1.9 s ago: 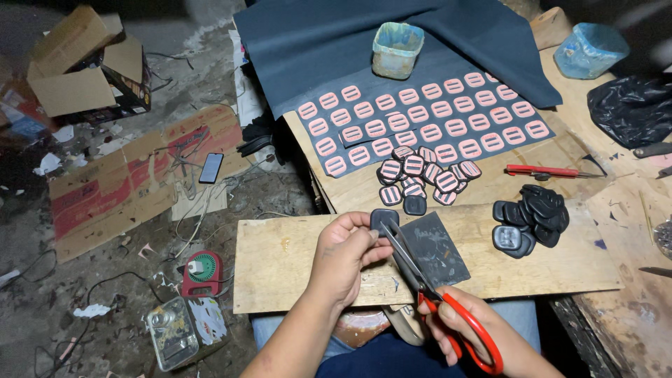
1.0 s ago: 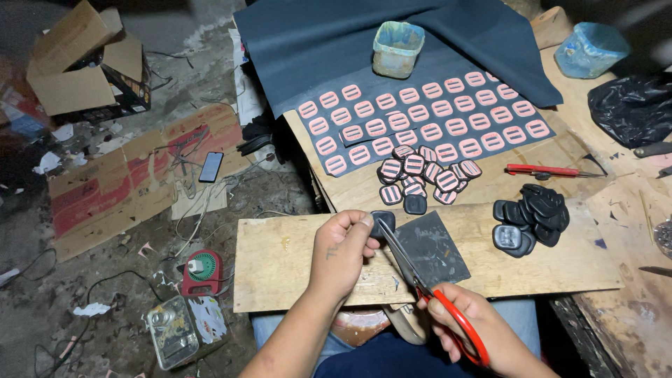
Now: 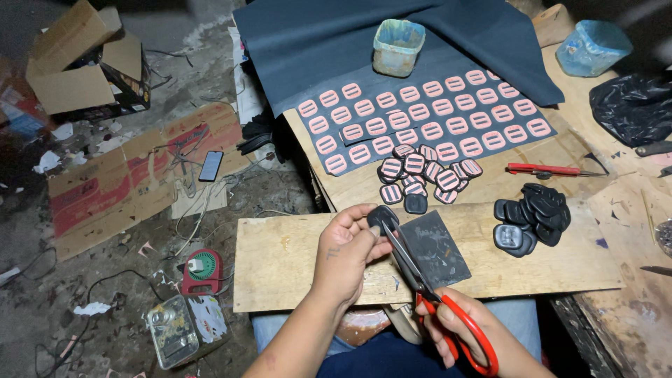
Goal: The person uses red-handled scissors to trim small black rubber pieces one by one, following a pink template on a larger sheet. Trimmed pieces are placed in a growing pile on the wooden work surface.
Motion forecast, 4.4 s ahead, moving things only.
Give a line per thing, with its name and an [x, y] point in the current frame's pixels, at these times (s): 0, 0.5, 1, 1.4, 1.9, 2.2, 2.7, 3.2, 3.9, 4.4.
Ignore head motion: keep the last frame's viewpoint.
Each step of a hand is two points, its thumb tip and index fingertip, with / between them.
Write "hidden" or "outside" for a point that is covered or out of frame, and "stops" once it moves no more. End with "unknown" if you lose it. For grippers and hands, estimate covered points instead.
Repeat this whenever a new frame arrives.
left hand: [375, 228]/[374, 212] [361, 216]/[370, 220] [370, 225]/[367, 207] [376, 230]/[373, 211] [377, 228]/[376, 217] [373, 227]/[372, 220] [371, 226]/[371, 222] [372, 228]/[372, 213] [364, 214]/[373, 223] [366, 217]/[377, 228]
right hand: [440, 307]/[421, 316] [436, 307]/[424, 316] [436, 305]/[428, 310] [434, 305]/[434, 312] [428, 314]/[433, 307] [422, 316]/[428, 307] [426, 312]/[428, 307] [426, 315]/[431, 307] [440, 301]/[425, 312] [431, 310]/[432, 311]

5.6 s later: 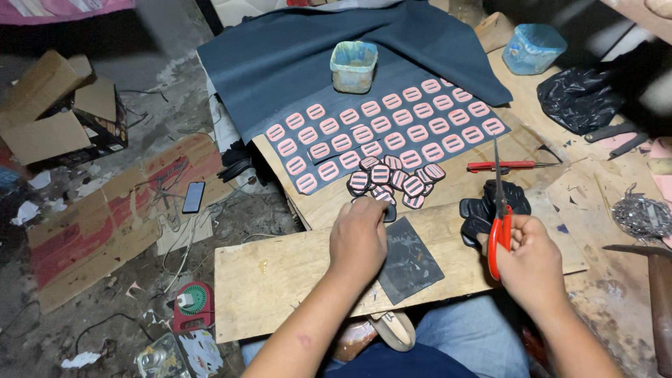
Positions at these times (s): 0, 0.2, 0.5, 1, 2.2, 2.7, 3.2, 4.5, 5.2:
red-handled scissors: [501, 210] [512, 211] [477, 237] [423, 290] [413, 291] [412, 292] [411, 292] [414, 295] [408, 294]
small black rubber piece: [388, 213] [389, 215] [383, 212] [372, 223] [366, 226] [366, 227] [363, 227] [356, 229] [355, 234]
left hand: [379, 218]/[386, 206] [382, 219]/[395, 200] [383, 212]/[385, 204] [362, 226]/[365, 226] [354, 231]/[360, 234] [353, 231]/[361, 233] [350, 231]/[356, 229] [350, 236]/[346, 224] [352, 238]/[351, 234]
right hand: [483, 240]/[499, 226] [491, 241]/[513, 224] [465, 264]/[472, 250] [434, 303]/[416, 305] [419, 304]/[410, 310] [413, 303]/[414, 315] [425, 295]/[402, 313] [416, 309]/[409, 311] [407, 324]/[413, 311]

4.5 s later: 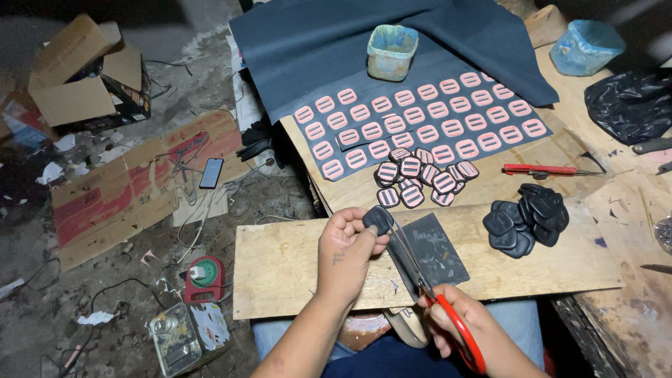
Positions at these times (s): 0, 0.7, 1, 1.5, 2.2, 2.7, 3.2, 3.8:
left hand: [371, 227]/[367, 215] [374, 229]/[372, 226] [375, 230]/[377, 227] [374, 231]/[375, 227] [366, 221]/[365, 204] [363, 218]/[372, 223] [367, 221]/[379, 229] [368, 222]/[379, 234]
right hand: [431, 308]/[422, 309] [420, 321]/[426, 309] [422, 320]/[426, 309] [428, 317]/[427, 309] [438, 317]/[433, 318] [455, 314]/[428, 313] [473, 297]/[430, 323] [431, 318]/[437, 322]

